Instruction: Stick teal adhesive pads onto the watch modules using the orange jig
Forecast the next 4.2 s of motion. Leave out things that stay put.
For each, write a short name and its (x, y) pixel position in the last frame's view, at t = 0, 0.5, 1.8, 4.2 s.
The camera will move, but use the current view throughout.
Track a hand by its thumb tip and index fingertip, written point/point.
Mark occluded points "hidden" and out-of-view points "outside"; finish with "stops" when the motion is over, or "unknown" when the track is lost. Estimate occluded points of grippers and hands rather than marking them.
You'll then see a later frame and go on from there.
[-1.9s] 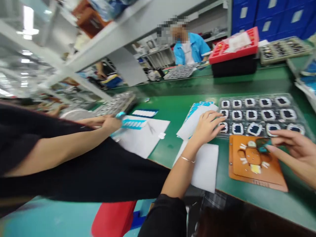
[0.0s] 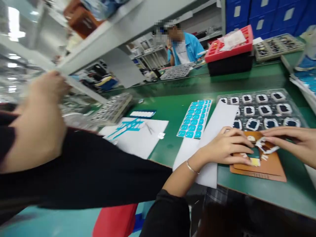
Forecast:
white backing sheet: (217, 125) (217, 125) (217, 125) (216, 141)
white watch module: hidden (264, 142) (254, 147) hidden
left hand: (251, 163)/(251, 154) (252, 168)/(255, 155) (254, 161)/(256, 140) (241, 165)/(234, 123)

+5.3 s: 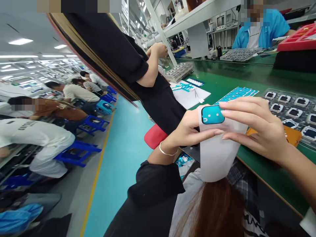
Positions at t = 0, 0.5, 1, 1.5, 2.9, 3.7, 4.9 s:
white backing sheet: (217, 148) (207, 138) (195, 138) hidden hidden hidden hidden
white watch module: hidden hidden hidden hidden (261, 104) (293, 124) (269, 135)
teal adhesive pad: (213, 115) (218, 118) (226, 122) (244, 113) (269, 134) (271, 129) (271, 131)
left hand: (221, 134)/(223, 133) (222, 128)/(223, 129) (195, 139)/(195, 138) (183, 174)/(182, 168) (260, 107)/(260, 104) (277, 127)/(283, 112) (264, 139)/(274, 125)
right hand: (222, 133)/(218, 115) (224, 128)/(217, 122) (230, 119)/(229, 120) (251, 110)/(253, 106) (273, 131)/(271, 130) (288, 126)/(290, 127) (272, 138)/(272, 136)

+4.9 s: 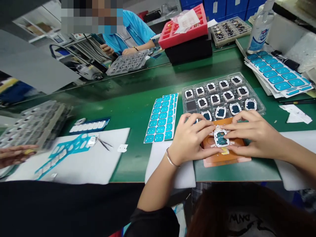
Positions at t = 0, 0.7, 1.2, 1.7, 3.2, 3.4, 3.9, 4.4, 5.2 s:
white watch module: (221, 137) (228, 135) (228, 134) (190, 107) stops
white watch module: (243, 91) (243, 91) (243, 91) hidden (245, 91) (244, 92) (248, 92) (233, 130) (222, 137)
left hand: (223, 149)/(218, 129) (229, 159)/(231, 121) (228, 146)/(232, 127) (192, 106)/(186, 99) (170, 125)/(159, 121) (168, 123)/(160, 120) (201, 121)/(203, 121) (213, 140)/(221, 144) (221, 149)/(216, 130)
right hand: (227, 145)/(225, 141) (227, 143)/(231, 134) (227, 141)/(225, 130) (226, 131)/(222, 126) (248, 96)/(246, 92) (247, 97)/(245, 93) (246, 95)/(243, 91) (237, 137)/(235, 138) (230, 143)/(225, 142)

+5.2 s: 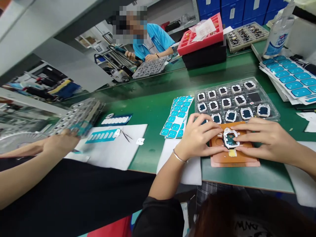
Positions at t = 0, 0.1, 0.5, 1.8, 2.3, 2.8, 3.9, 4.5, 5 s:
white watch module: (231, 138) (229, 140) (229, 140) (253, 119) (257, 95) hidden (257, 97) stops
white watch module: (240, 100) (240, 100) (240, 100) (240, 100) (240, 100) (240, 100) hidden (240, 139) (244, 137)
teal adhesive pad: (231, 140) (230, 141) (230, 141) (252, 118) hidden hidden hidden hidden hidden
sheet of teal adhesive pads: (176, 117) (176, 117) (176, 117) (180, 110) (181, 112) (180, 112) (179, 116) stops
left hand: (229, 151)/(225, 132) (231, 154)/(225, 132) (232, 152)/(226, 134) (187, 115)/(181, 111) (186, 117)/(179, 115) (188, 117)/(181, 115) (193, 111)/(195, 105) (220, 137)/(224, 140) (223, 143)/(226, 149)
right hand: (239, 145)/(234, 145) (238, 146)/(234, 145) (237, 147)/(236, 147) (259, 122)/(243, 113) (257, 98)/(253, 97) (242, 106)/(238, 104) unknown

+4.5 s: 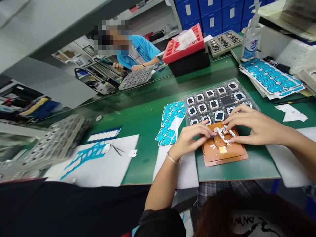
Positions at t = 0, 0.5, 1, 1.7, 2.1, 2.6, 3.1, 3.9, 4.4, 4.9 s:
white watch module: (226, 136) (230, 133) (231, 133) (219, 138) (218, 139) (220, 139) (240, 98) (226, 102) stops
teal adhesive pad: hidden (219, 142) (221, 141) (220, 140) (219, 141) (220, 140) (240, 96) hidden hidden hidden
sheet of teal adhesive pads: (170, 123) (170, 123) (170, 123) (170, 123) (170, 123) (170, 123) (172, 116) stops
left hand: (209, 136)/(213, 139) (212, 142)/(216, 147) (214, 142)/(219, 147) (214, 141)/(217, 129) (220, 150)/(218, 133) (218, 137)/(216, 119) (181, 116)/(177, 115) (184, 116)/(179, 114) stops
right hand: (230, 142)/(225, 134) (234, 138)/(231, 133) (234, 140)/(231, 135) (225, 142)/(222, 137) (224, 143)/(222, 141) (225, 144)/(223, 135) (243, 97)/(240, 102) (231, 101)/(225, 99) (230, 96)/(226, 98) (228, 89)/(229, 89)

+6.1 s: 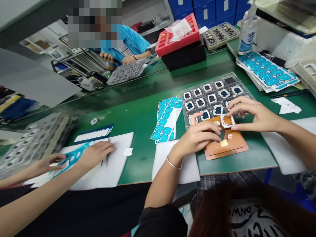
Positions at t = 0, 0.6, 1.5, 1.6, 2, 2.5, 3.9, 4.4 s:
white watch module: (227, 120) (228, 120) (220, 131) (220, 131) (224, 130) (234, 114) (237, 99) (231, 78)
teal adhesive pad: (222, 134) (223, 133) (220, 132) (220, 133) (221, 132) (234, 114) (236, 98) hidden
left hand: (215, 135)/(221, 141) (224, 144)/(224, 138) (221, 142)/(217, 126) (221, 141)/(217, 126) (226, 145)/(226, 121) (176, 134)/(169, 120) (178, 124)/(169, 124) (173, 127)/(168, 126)
right hand: (231, 127)/(229, 119) (233, 125)/(233, 123) (226, 136)/(223, 132) (225, 136)/(224, 133) (225, 138)/(224, 126) (240, 118)/(229, 109) (238, 100)/(232, 93) (227, 82)/(226, 82)

